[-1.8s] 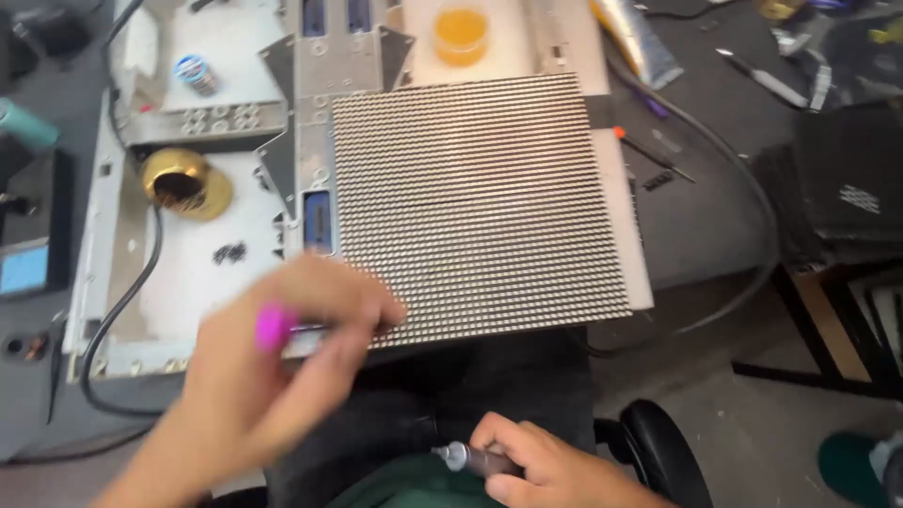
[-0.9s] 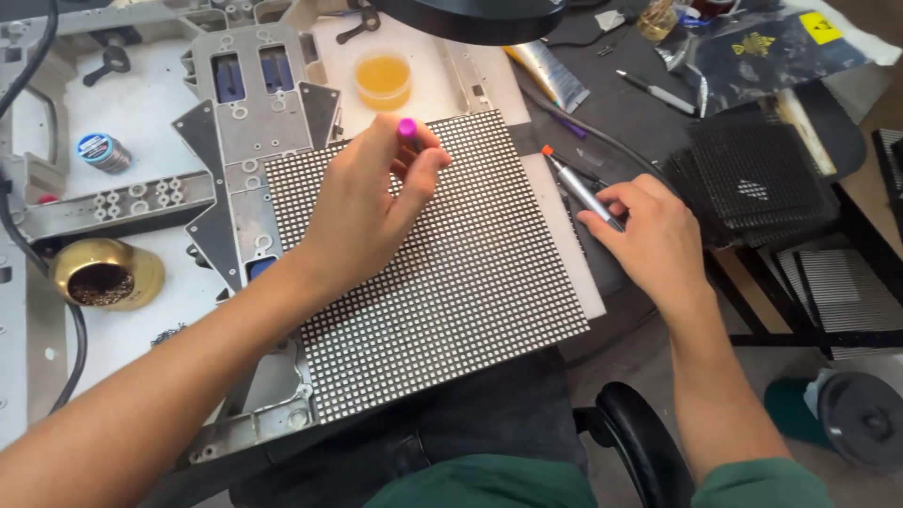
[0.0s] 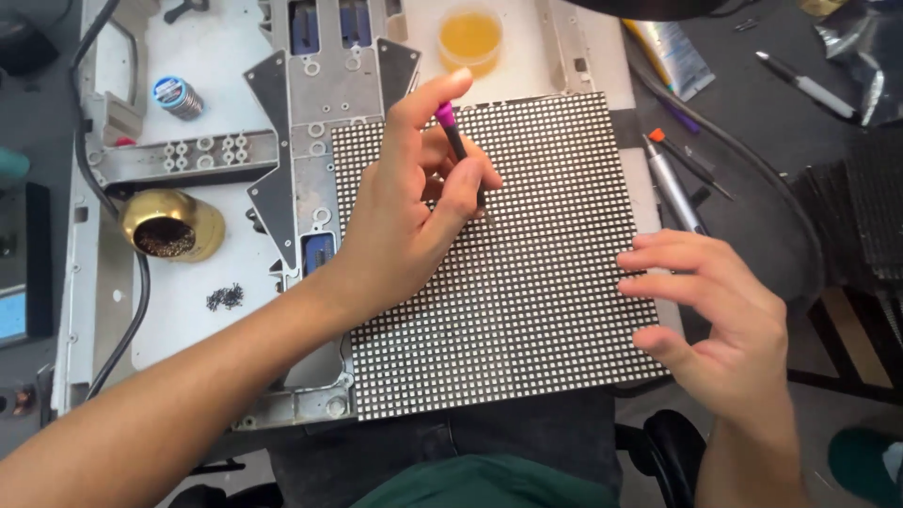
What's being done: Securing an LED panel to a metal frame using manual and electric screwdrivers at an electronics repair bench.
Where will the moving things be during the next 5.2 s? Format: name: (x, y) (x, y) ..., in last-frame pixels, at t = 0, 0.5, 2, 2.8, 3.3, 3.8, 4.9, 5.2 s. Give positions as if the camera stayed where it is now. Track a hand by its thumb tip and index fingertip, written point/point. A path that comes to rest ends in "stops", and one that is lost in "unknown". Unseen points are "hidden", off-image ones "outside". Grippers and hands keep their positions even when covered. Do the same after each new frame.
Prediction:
black manual screwdriver with magenta cap: (457, 144) (475, 159) (531, 225) (533, 230) (539, 242) (497, 184) hidden hidden
left hand: (475, 166)/(465, 87) (490, 179)/(486, 104) (540, 237)/(536, 197) (541, 242)/(542, 206) (548, 258)/(552, 227) (520, 202)/(510, 133) (532, 225)/(541, 169) (519, 211)/(554, 180)
right hand: (635, 340)/(626, 293) (772, 342)/(628, 309) (577, 290)/(579, 293) (575, 292)/(578, 291) (574, 292)/(578, 291) (607, 299)/(605, 275) (621, 289)/(628, 285) (617, 292)/(625, 288)

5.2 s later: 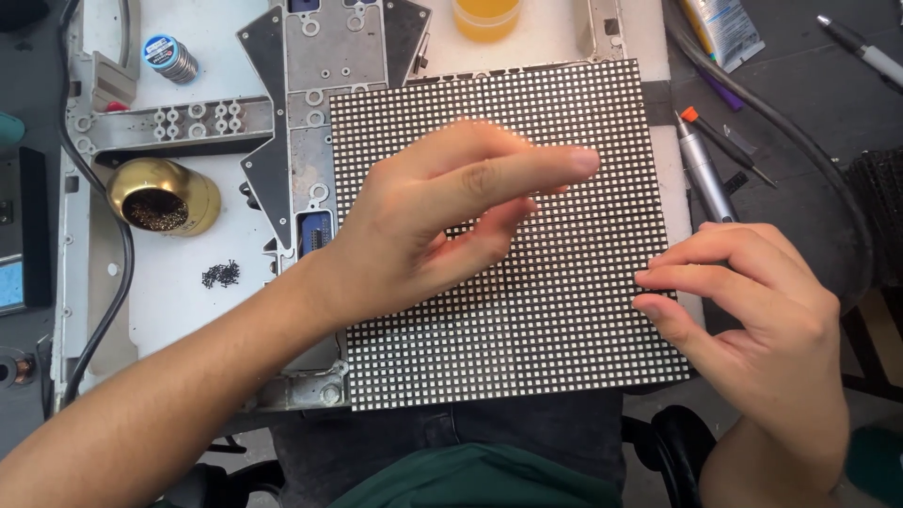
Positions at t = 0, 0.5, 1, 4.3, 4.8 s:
left hand: (530, 197)/(573, 164) (542, 223)/(574, 157) (549, 226)/(575, 151) (5, 285)/(27, 289) (7, 295)/outside
right hand: (637, 290)/(647, 286) (634, 293)/(644, 289) (642, 308)/(652, 274) unknown

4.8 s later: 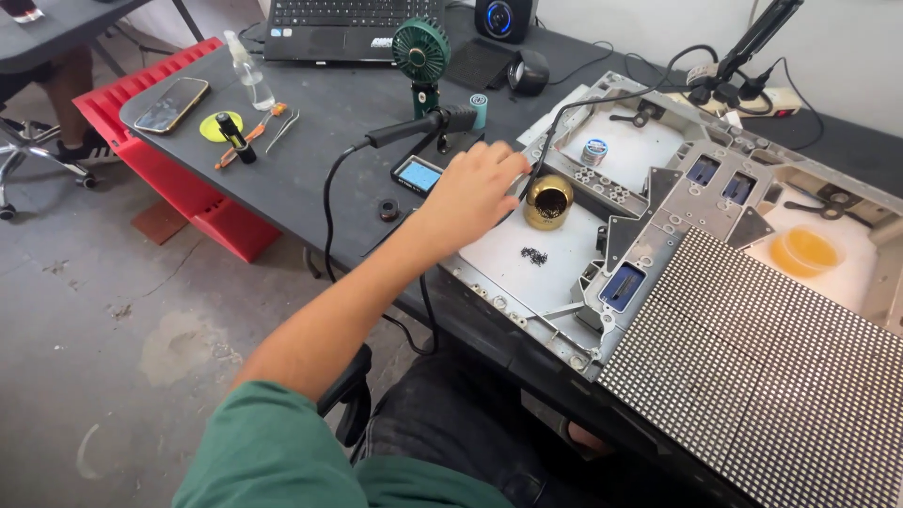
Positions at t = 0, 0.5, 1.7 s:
left hand: (518, 196)/(523, 180) (680, 501)/(675, 450) (742, 490)/(750, 461)

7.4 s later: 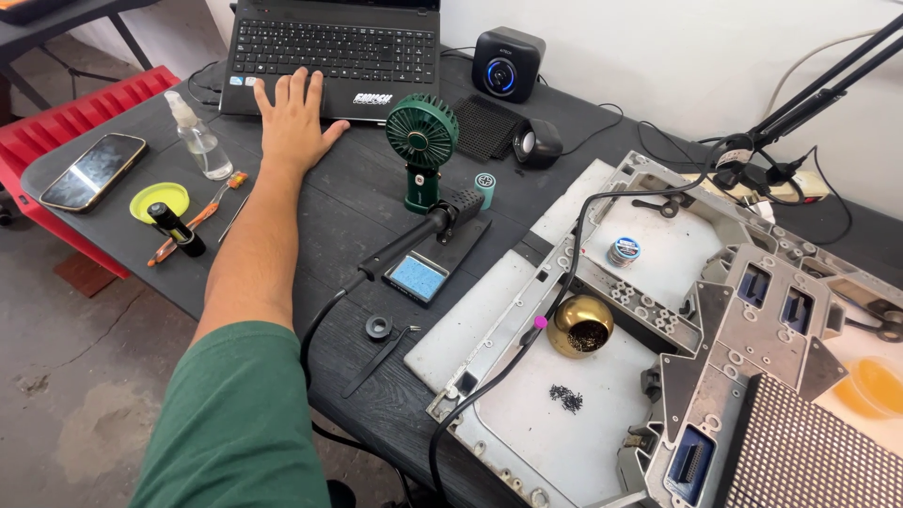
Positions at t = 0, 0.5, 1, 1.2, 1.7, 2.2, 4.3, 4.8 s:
left hand: (347, 122)/(316, 73) (297, 21)/(292, 11) outside outside outside outside outside outside

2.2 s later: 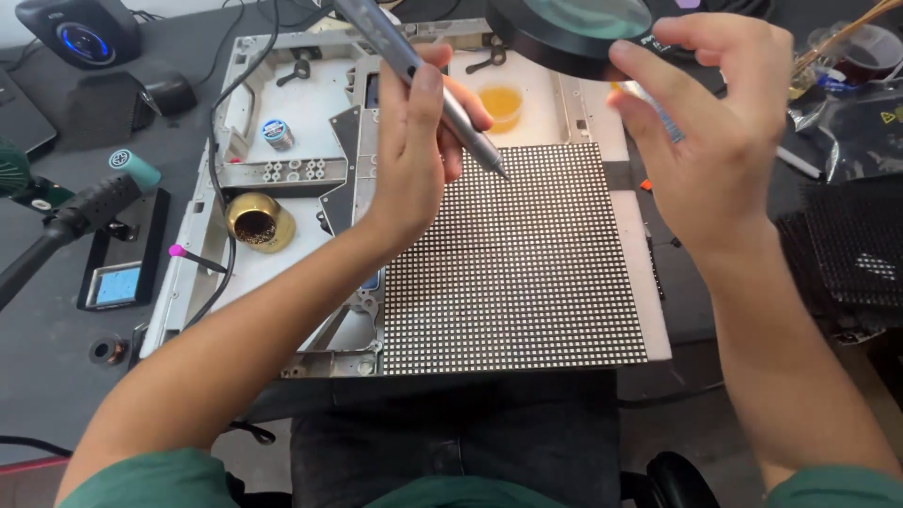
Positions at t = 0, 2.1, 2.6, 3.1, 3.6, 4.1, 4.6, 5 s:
silver electric screwdriver: (423, 82) (421, 106) (434, 77) (466, 93) (471, 93) (489, 105) (508, 118) (503, 110)
black magnifying lamp: (576, 28) hidden outside stops
left hand: (426, 72)/(447, 58) (415, 120)/(442, 79) (455, 90)/(452, 53) (498, 129)/(478, 70) (499, 129)/(484, 73) (515, 143)/(506, 101) (524, 149)/(513, 128) (522, 146)/(508, 125)

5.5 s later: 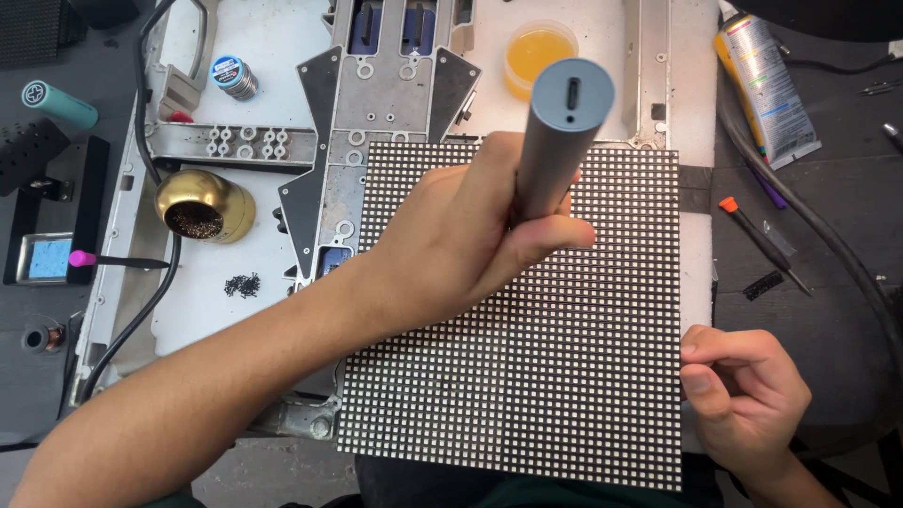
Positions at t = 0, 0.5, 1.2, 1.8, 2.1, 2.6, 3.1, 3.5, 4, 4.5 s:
silver electric screwdriver: (555, 152) (525, 126) (671, 349) (674, 432) (667, 431) (666, 429) (662, 428) (510, 138) (502, 44) (505, 46)
left hand: (577, 238)/(542, 181) (560, 153)/(590, 134) (736, 398)/(736, 356) (725, 458)/(773, 458) (713, 463)/(758, 444) (714, 462)/(758, 447) (712, 458)/(759, 442) (541, 143)/(558, 123) (555, 47)/outside (565, 75)/outside
right hand: (690, 370)/(691, 359) (690, 365)/(687, 350) (764, 414)/(768, 349) (797, 436)/(737, 378) (772, 442)/(750, 389) (760, 441)/(755, 392) (756, 441)/(745, 385) (776, 453)/(742, 360) (726, 423)/(692, 336) (717, 415)/(687, 333)

